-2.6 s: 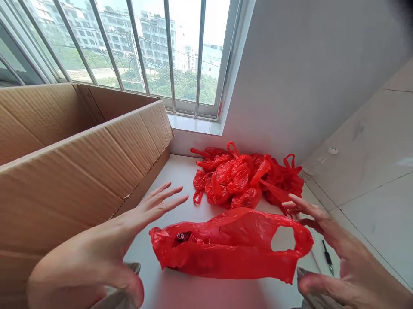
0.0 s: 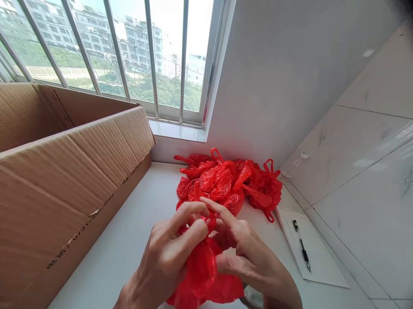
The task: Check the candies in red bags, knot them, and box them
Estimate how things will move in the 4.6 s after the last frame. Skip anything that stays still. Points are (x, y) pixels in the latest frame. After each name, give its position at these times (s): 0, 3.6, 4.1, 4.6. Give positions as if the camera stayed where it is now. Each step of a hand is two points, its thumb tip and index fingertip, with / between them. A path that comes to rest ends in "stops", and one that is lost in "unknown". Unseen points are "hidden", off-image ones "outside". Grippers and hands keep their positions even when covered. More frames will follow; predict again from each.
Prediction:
red plastic bag of candies: (234, 203) (234, 203) (234, 203) (245, 229)
right hand: (205, 258)/(194, 208) (125, 166)/(121, 168) (239, 209)/(247, 198) (253, 233)/(251, 228)

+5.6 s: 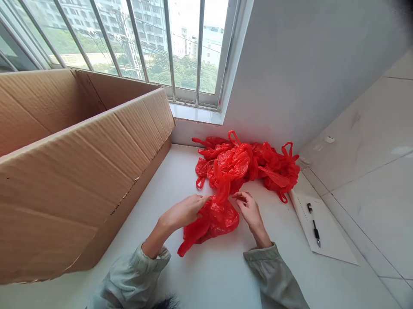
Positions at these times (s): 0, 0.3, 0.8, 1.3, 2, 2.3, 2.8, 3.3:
red plastic bag of candies: (213, 218) (207, 223) (211, 221) (213, 208) (215, 203) (219, 205) (212, 203) (207, 211)
left hand: (197, 211)/(214, 205) (206, 210)/(212, 203) (202, 209)/(206, 210) (187, 201)/(192, 201) (188, 189)/(188, 192) (204, 219)/(207, 177) (175, 185)/(182, 183) (185, 205)/(198, 200)
right hand: (235, 199)/(233, 198) (214, 213)/(214, 201) (218, 202)/(218, 205) (257, 211)/(255, 210) (250, 193)/(250, 193) (251, 197)/(261, 205) (285, 193)/(289, 191) (218, 209)/(208, 210)

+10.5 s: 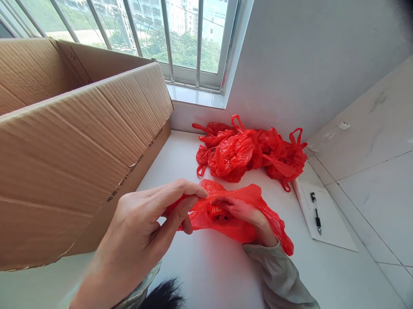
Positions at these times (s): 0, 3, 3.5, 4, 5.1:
red plastic bag of candies: (227, 214) (225, 213) (229, 215) (217, 196) (227, 193)
left hand: (191, 203)/(206, 201) (191, 199)/(200, 195) unknown
right hand: (217, 205)/(211, 205) (254, 218)/(235, 212) (286, 213)/(276, 196) (290, 177)/(293, 148) (278, 210)/(291, 168)

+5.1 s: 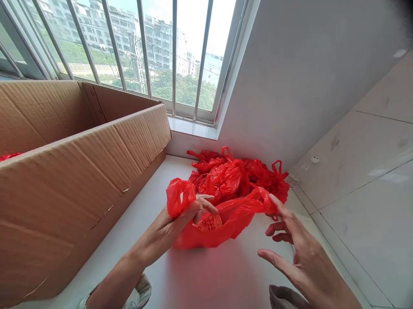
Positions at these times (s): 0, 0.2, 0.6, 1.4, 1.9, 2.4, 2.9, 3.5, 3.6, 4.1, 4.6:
red plastic bag of candies: (216, 221) (220, 224) (229, 242) (220, 244) (217, 232) (205, 235) (202, 223) (205, 225) (206, 228) (203, 225) (206, 224)
left hand: (201, 202)/(195, 227) (206, 202)/(195, 230) (229, 254)/(206, 196) (208, 218)/(204, 235) (212, 203)/(211, 213) unknown
right hand: (263, 240)/(272, 198) (257, 208)/(267, 187) (266, 222)/(268, 214) (257, 224)/(249, 219) (240, 201)/(232, 197) (222, 211)/(214, 197) (233, 200)/(236, 200) (219, 198)/(214, 185) (219, 192)/(205, 185) (220, 204)/(208, 201) (241, 204)/(240, 216)

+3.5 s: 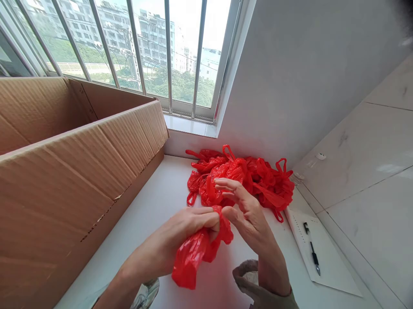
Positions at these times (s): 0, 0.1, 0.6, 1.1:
left hand: (215, 240)/(207, 249) (212, 234)/(207, 249) (201, 212)/(200, 223) (191, 215)/(178, 221)
right hand: (221, 208)/(214, 190) (221, 200)/(205, 191) (222, 212)/(209, 209) (245, 210)/(244, 222)

